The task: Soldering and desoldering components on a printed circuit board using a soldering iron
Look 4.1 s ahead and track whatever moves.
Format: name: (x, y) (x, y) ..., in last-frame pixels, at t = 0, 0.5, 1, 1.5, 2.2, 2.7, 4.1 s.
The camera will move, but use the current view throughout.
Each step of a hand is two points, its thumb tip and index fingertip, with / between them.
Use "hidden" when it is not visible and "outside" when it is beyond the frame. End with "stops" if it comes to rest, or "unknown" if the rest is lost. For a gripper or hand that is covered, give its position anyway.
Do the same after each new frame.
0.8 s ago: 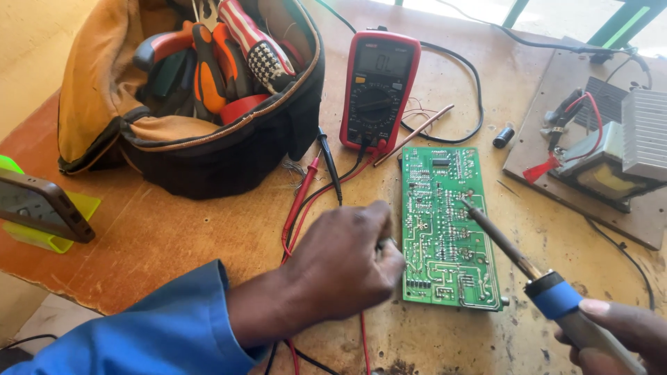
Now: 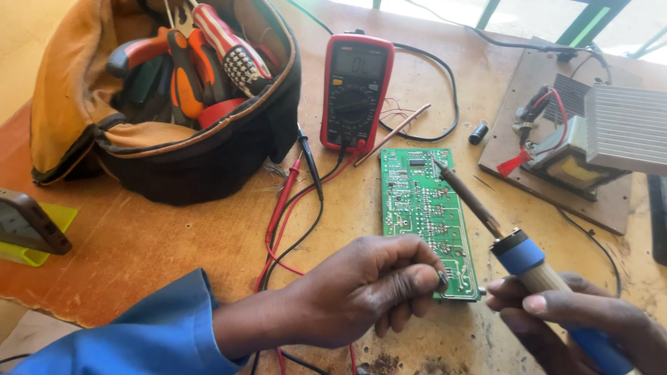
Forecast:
blue-handled soldering iron: (520, 256) (520, 284) (574, 253) outside outside (483, 176) (618, 285)
green and brown printed circuit board: (427, 221) (427, 221) (427, 221) (427, 221) (427, 221) (427, 221) (499, 198)
small black electronic component: (442, 279) (489, 322) (527, 296) hidden hidden hidden hidden
left hand: (434, 274)/(435, 288) (487, 314)/(452, 337) (523, 291)/(508, 315) outside (561, 196)/(508, 219) (383, 192)/(377, 178) (434, 266)/(443, 253)
right hand: (520, 343)/(529, 305) (518, 368)/(545, 346) (531, 310)/(596, 303) outside outside (428, 253)/(471, 209) (549, 255)/(517, 180)

